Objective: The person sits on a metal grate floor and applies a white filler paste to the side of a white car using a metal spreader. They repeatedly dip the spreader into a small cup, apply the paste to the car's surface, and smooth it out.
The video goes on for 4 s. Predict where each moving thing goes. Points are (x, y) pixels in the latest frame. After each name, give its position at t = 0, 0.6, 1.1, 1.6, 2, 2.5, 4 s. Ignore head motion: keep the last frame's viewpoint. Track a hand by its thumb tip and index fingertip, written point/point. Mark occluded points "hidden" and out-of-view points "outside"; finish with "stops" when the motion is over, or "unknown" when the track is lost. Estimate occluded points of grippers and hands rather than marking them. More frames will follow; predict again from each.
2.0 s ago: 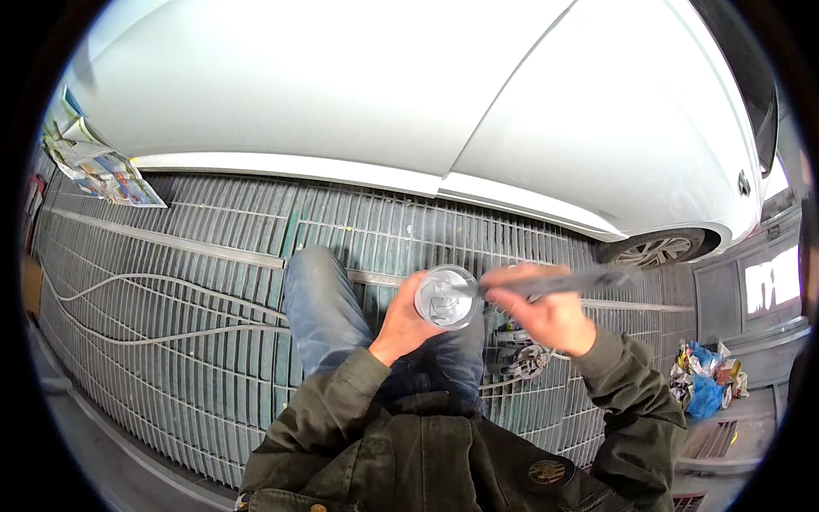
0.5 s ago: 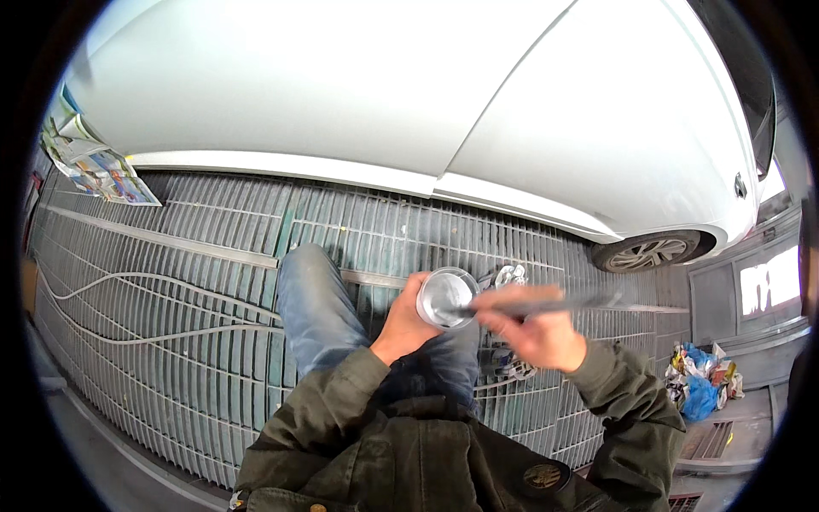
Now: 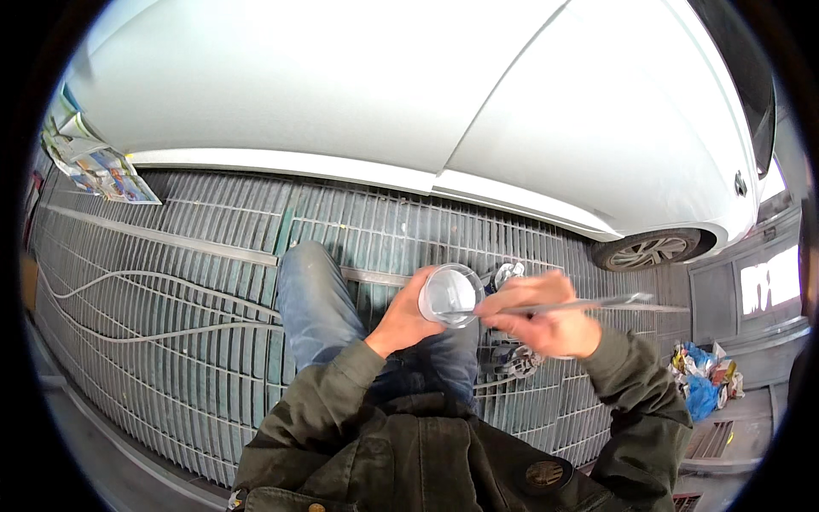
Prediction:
slotted metal mixing stick: (548, 307) (555, 271) (538, 306) (533, 303) (539, 288) (545, 283) (567, 304)
left hand: (454, 328)/(445, 271) (454, 324)/(450, 267) (453, 311)/(441, 268) (457, 312)/(444, 269) (455, 311)/(440, 265) (455, 314)/(442, 269) (466, 310)/(452, 263)
right hand: (489, 324)/(481, 316) (498, 299)/(489, 285) (492, 306)/(487, 293) (489, 312)/(485, 300) (494, 295)/(492, 286) (495, 303)/(492, 292) (513, 309)/(510, 296)

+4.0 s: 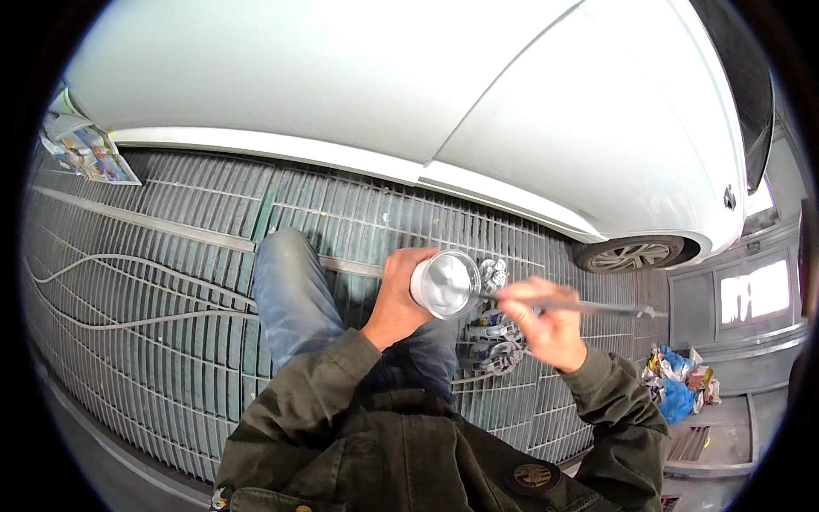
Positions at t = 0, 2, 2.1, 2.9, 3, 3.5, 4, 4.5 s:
clear plastic cup of white paint: (445, 284) (441, 286) (441, 282) (422, 263) (418, 259) (423, 255) (429, 259) (433, 257)
slotted metal mixing stick: (557, 305) (552, 305) (549, 323) (534, 201) (498, 209) (552, 194) (565, 214) (561, 207)
left hand: (449, 306)/(438, 257) (442, 308)/(430, 258) (441, 308)/(428, 257) (423, 298)/(419, 247) (424, 294)/(419, 242) (429, 288)/(419, 233) (433, 283)/(423, 232) (437, 287)/(429, 233)
right hand: (501, 307)/(498, 294) (500, 298)/(497, 289) (493, 302)/(490, 293) (489, 241)/(489, 219) (474, 253)/(474, 240) (492, 242)/(488, 238) (499, 248)/(496, 239) (499, 252)/(499, 237)

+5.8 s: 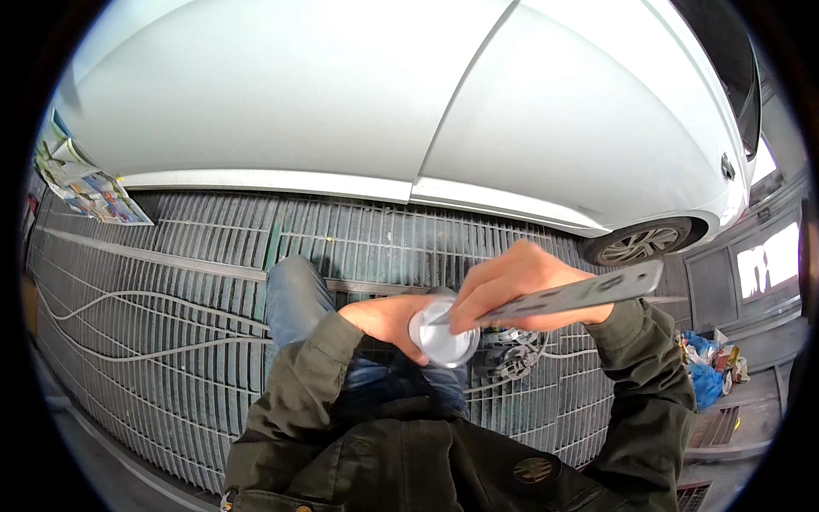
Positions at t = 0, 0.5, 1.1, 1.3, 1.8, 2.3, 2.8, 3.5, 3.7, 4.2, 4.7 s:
clear plastic cup of white paint: (444, 333) (426, 287) (432, 283) (430, 284) (436, 287) (439, 344) (430, 270) (435, 274) (440, 236) (472, 109) (482, 108)
slotted metal mixing stick: (550, 301) (527, 281) (510, 291) (531, 268) (535, 282) (556, 311) (541, 260) (550, 226) (543, 171) (576, 21) (559, 11)
left hand: (423, 365)/(458, 316) (430, 321)/(424, 265) (434, 312)/(421, 267) (436, 312)/(419, 268) (439, 311)/(422, 267) (410, 377)/(452, 334) (432, 298)/(415, 251) (439, 294)/(419, 251) (450, 266)/(425, 222) (487, 148)/(452, 108) (498, 138)/(462, 104)
right hand: (481, 328)/(465, 321) (473, 300)/(465, 292) (461, 297)/(454, 288) (468, 288)/(463, 279) (473, 292)/(468, 284) (482, 338)/(454, 336) (476, 281)/(471, 269) (486, 251)/(481, 239) (495, 205)/(491, 200) (549, 43)/(552, 65) (544, 27)/(553, 54)

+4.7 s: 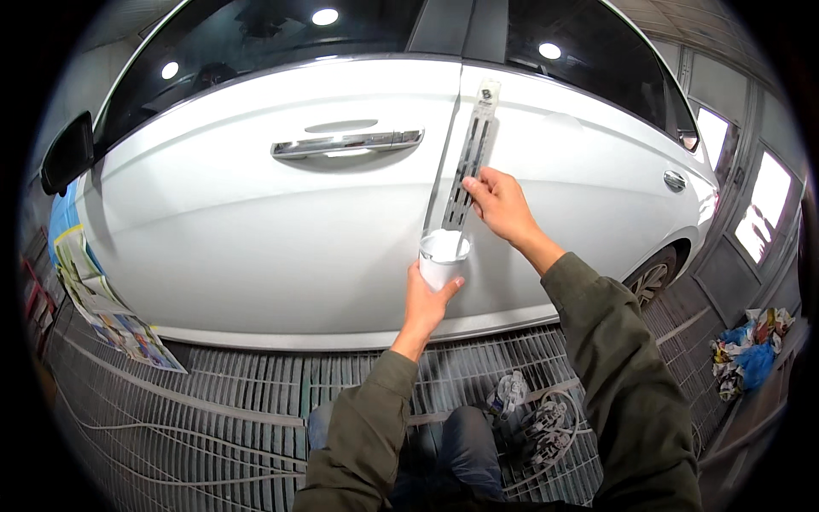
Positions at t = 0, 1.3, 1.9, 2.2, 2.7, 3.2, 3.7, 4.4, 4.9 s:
clear plastic cup of white paint: (443, 260) (438, 262) (436, 261) (437, 260) (437, 258) (442, 255) (436, 257) (411, 408) (382, 428)
slotted metal mixing stick: (471, 163) (456, 150) (454, 153) (458, 165) (462, 153) (451, 178) (435, 214) (410, 319) (357, 331)
left hand: (460, 280)/(429, 260) (460, 280)/(432, 261) (460, 280)/(430, 261) (459, 279)/(433, 261) (462, 277)/(429, 259) (463, 273)/(434, 257) (463, 272)/(429, 257) (430, 433)/(411, 397) (409, 453)/(385, 413)
right hand: (464, 183)/(478, 200) (458, 134)/(465, 152) (458, 141)/(463, 157) (458, 183)/(466, 198) (464, 144)/(474, 163) (458, 134)/(456, 149) (452, 129)/(451, 147) (559, 375)/(558, 391) (540, 455)/(536, 468)

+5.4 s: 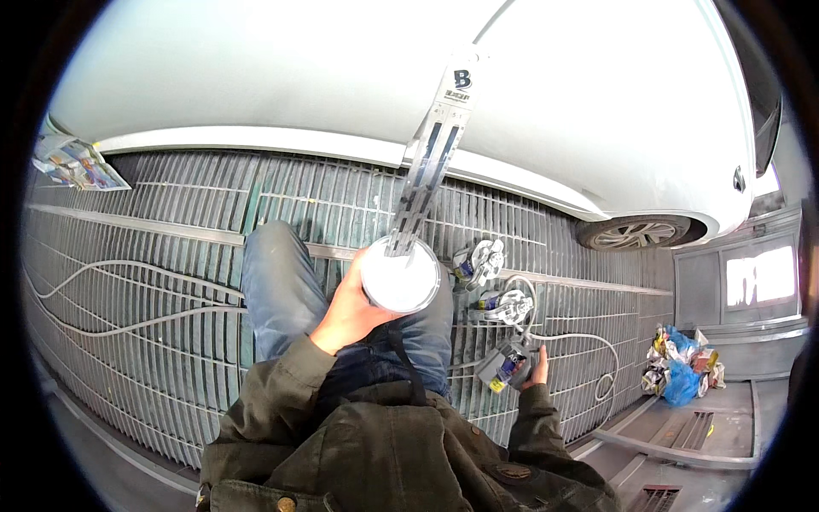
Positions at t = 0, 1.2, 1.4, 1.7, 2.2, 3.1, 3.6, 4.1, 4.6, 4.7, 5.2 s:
clear plastic cup of white paint: (401, 274) (410, 267) (421, 266) (436, 264) (446, 260) (447, 259) (448, 259) (442, 264) (388, 251) (368, 249) (369, 265)
slotted metal mixing stick: (433, 154) (421, 168) (445, 169) (476, 162) (489, 151) (493, 148) (496, 147) (487, 153) (395, 135) (361, 132) (365, 143)
paint can with gray handled pouring lid: (505, 366) (524, 290) (527, 291) (502, 297) (477, 292) (465, 288) (454, 294) (502, 283) (510, 357) (494, 375) (500, 341)
left hand: (412, 314)/(386, 245) (421, 301)/(397, 250) (427, 301)/(405, 250) (439, 299)/(416, 246) (446, 295)/(421, 238) unknown
right hand: (545, 347)/(525, 357) (607, 236)/(570, 262) (576, 283)/(595, 279) (585, 305)/(620, 270) (612, 263)/(628, 255) (620, 255)/(629, 246) (605, 273)/(635, 249) (620, 280)/(637, 260) (558, 351)/(536, 366) (530, 359)/(509, 371) (498, 350)/(488, 346)

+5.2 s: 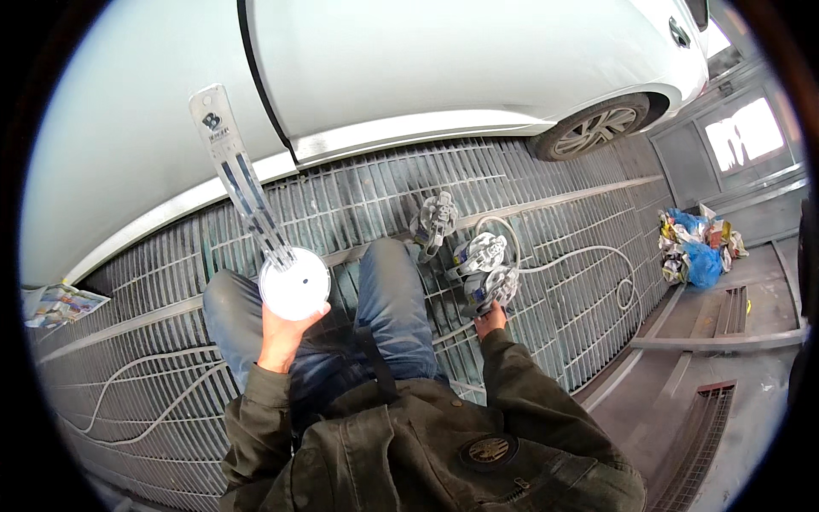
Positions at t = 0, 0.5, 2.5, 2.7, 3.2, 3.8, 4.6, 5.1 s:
clear plastic cup of white paint: (294, 283) (348, 298) (327, 262) (328, 263) (328, 264) (329, 263) (333, 266) (334, 271)
slotted metal mixing stick: (239, 177) (355, 182) (422, 178) (421, 181) (420, 187) (406, 184) (387, 195) (365, 201)
paint can with gray handled pouring lid: (491, 289) (475, 300) stops
left hand: (326, 309)/(296, 266) (362, 331)/(342, 274) (349, 295)/(318, 250) (349, 296)/(318, 251) (350, 296)/(319, 251) (350, 295)/(318, 249) (353, 300)/(322, 250) (355, 304)/(320, 249)
right hand: (493, 299)/(483, 298) (462, 231)/(464, 216) (435, 173)/(446, 166) (439, 180)/(449, 164) (437, 199)/(452, 177) (417, 183)/(439, 172) (353, 236)/(352, 222) (330, 250)/(315, 223)

